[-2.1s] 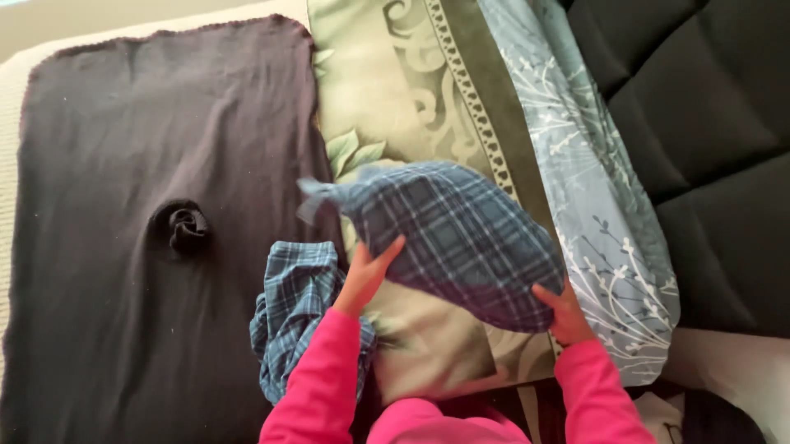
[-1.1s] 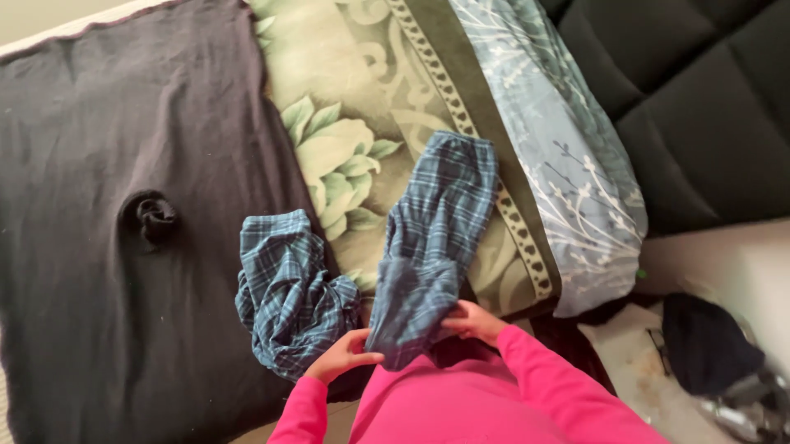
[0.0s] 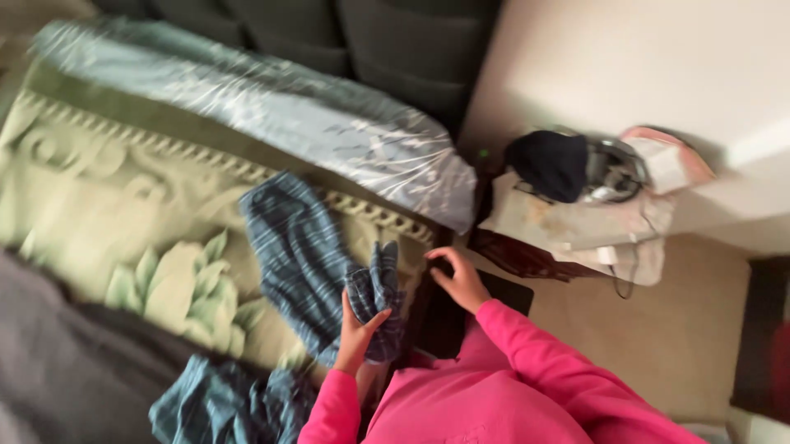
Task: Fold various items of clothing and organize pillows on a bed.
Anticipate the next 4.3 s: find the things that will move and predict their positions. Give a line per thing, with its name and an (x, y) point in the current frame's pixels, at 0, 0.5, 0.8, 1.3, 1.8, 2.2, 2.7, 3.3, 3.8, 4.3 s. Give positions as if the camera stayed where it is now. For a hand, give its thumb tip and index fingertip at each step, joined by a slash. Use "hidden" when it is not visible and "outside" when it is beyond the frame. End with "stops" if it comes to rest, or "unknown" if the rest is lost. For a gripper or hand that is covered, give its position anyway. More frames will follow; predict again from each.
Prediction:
blue plaid pajama pants: (315, 271) (303, 314) stops
small spray bottle with black nozzle: (601, 194) (601, 194) (601, 194) (600, 237) (486, 231) (408, 176) (367, 112) (391, 168) (404, 147) (274, 215)
left hand: (387, 310)/(356, 281) (435, 272)/(410, 244) (552, 257)/(542, 223) (570, 263)/(561, 235) (485, 246)/(474, 215) (435, 216)/(417, 193) (357, 212)/(347, 205) (339, 216)/(330, 208) (333, 218)/(326, 211) (305, 275)/(301, 271)
right hand: (433, 272)/(432, 260) (563, 265)/(578, 254) (568, 264)/(586, 251) (581, 249)/(594, 234) (483, 240)/(494, 231) (402, 180)/(396, 168) (363, 116)/(367, 107) (395, 185)/(396, 174) (403, 156)/(408, 151) (288, 225)/(281, 213)

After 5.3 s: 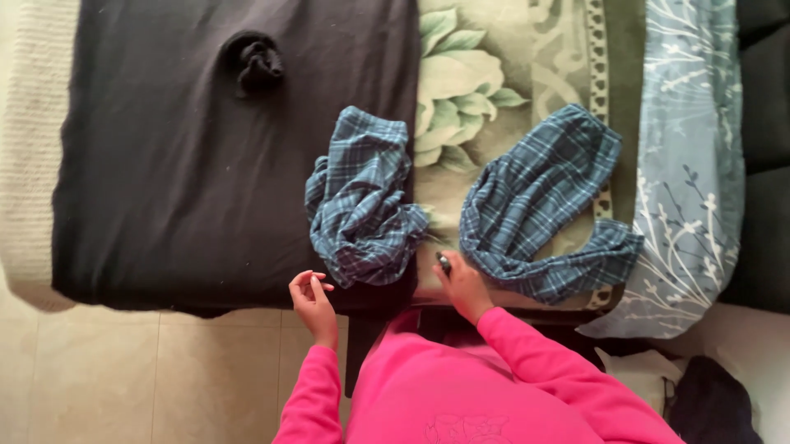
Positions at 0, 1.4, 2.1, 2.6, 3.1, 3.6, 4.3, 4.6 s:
small spray bottle with black nozzle: (444, 264) outside outside outside (600, 441) outside outside outside
left hand: (314, 277)/(312, 272) (581, 441)/(581, 441) outside outside outside outside outside outside
right hand: (436, 270)/(442, 257) outside outside outside outside outside outside outside

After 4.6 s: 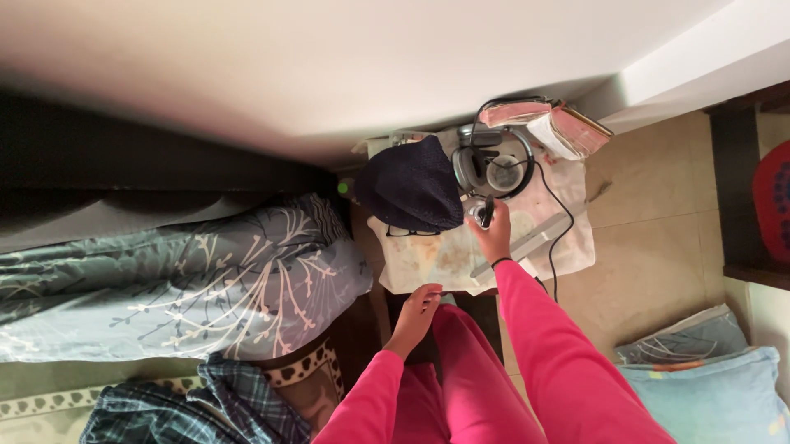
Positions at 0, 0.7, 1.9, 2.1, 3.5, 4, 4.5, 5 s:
blue plaid pajama pants: (185, 412) (185, 412) (185, 412) (120, 288) outside outside outside outside
small spray bottle with black nozzle: (480, 212) (510, 225) hidden hidden hidden hidden hidden hidden
left hand: (438, 297)/(440, 288) (421, 317)/(422, 308) (243, 277)/(240, 271) (212, 259)/(194, 256) outside (138, 334)/(129, 326) (130, 308)/(130, 305) (146, 282)/(107, 267)
right hand: (466, 218)/(486, 199) (484, 291)/(504, 279) (302, 230)/(301, 221) (280, 215)/(288, 194) outside (161, 219)/(139, 215) (151, 220)/(142, 218) (162, 238)/(110, 220)

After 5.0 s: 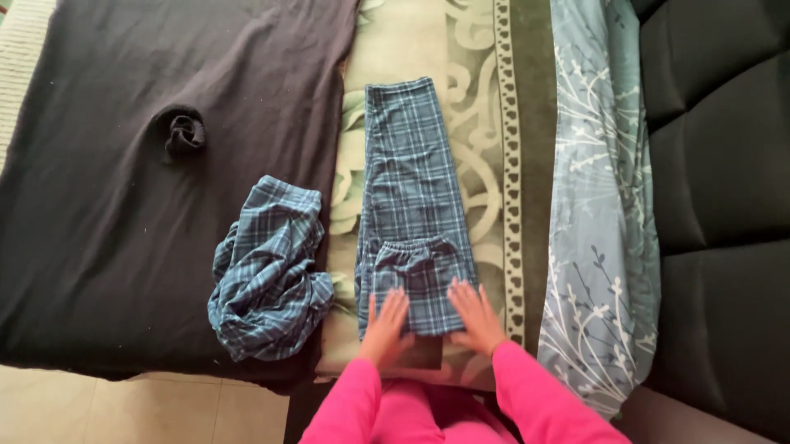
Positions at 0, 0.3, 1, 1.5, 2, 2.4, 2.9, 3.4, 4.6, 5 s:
blue plaid pajama pants: (415, 222) (419, 231) (429, 303) (448, 316) (443, 297) (434, 321) (420, 267) outside stops
blue plaid pajama shirt: (269, 271) (269, 271) (269, 271) (269, 271) (269, 271) (269, 271) (269, 271) (269, 271) (368, 321) (359, 323)
left hand: (405, 334)/(404, 294) (399, 333)/(410, 309) (387, 404)/(394, 383) (390, 318)/(381, 296) (386, 355)/(409, 330) (392, 378)/(401, 353) (409, 292)/(395, 265) (361, 297)/(349, 278) (248, 357)/(251, 325) (189, 349)/(184, 329)
right hand: (453, 329)/(452, 282) (465, 329)/(455, 308) (512, 382)/(500, 371) (502, 313)/(510, 288) (497, 369)/(482, 335) (505, 349)/(500, 340) (456, 285)/(454, 256) (444, 326)/(441, 301) (428, 267)/(415, 271) (514, 259)/(485, 251)

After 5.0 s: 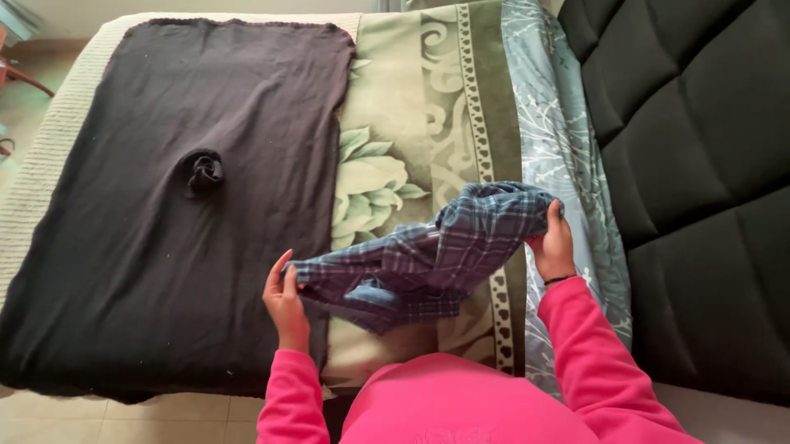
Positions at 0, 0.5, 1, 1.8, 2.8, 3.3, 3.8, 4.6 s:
blue plaid pajama shirt: (426, 257) (428, 272) (433, 276) (455, 291) (467, 223) (479, 244) (467, 243) (446, 175)
left hand: (294, 266)/(290, 251) (315, 282)/(319, 274) (398, 331)/(377, 301) (463, 314)/(468, 308) (377, 201)/(361, 188) (422, 267)/(429, 226) (368, 191)/(371, 192) (380, 131)/(385, 132)
right hand: (558, 200)/(532, 196) (538, 244)/(523, 245) (451, 333)/(446, 337) (490, 297)/(488, 282) (535, 165)/(555, 140) (508, 184)/(506, 168) (572, 158)/(567, 147) (510, 127)/(513, 121)

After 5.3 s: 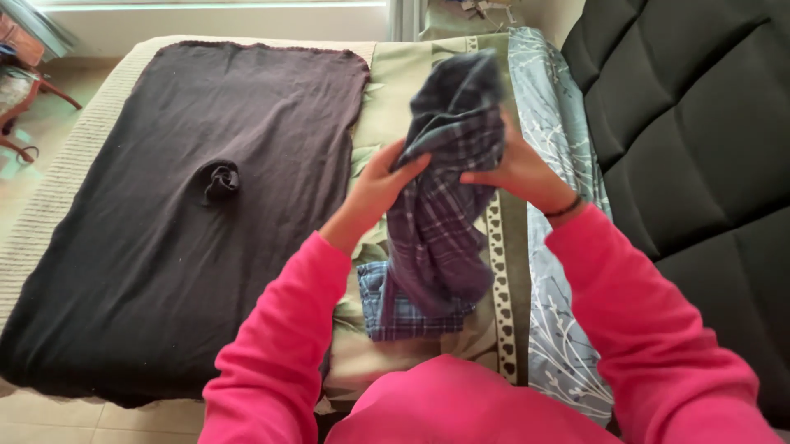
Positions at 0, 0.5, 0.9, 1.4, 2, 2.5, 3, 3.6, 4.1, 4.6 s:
blue plaid pajama shirt: (444, 185) (447, 222) (449, 202) (446, 238) (478, 125) (452, 284) (451, 251) (452, 267) (451, 252) (449, 254)
left hand: (420, 156)/(426, 138) (394, 205)/(392, 191) (401, 185)/(417, 179) (395, 164)/(417, 160) (441, 186)/(426, 134) (445, 369)/(445, 339) (436, 305)/(430, 297) (429, 303)/(432, 312) (437, 290)/(424, 261) (419, 267)/(403, 265)
right hand: (462, 166)/(469, 104) (483, 159)/(474, 138) (478, 181)/(470, 160) (455, 174)/(452, 164) (492, 145)/(500, 116) (481, 368)/(467, 361) (464, 299)/(482, 273) (469, 319)/(449, 297) (459, 275)/(446, 249) (476, 274)/(508, 258)

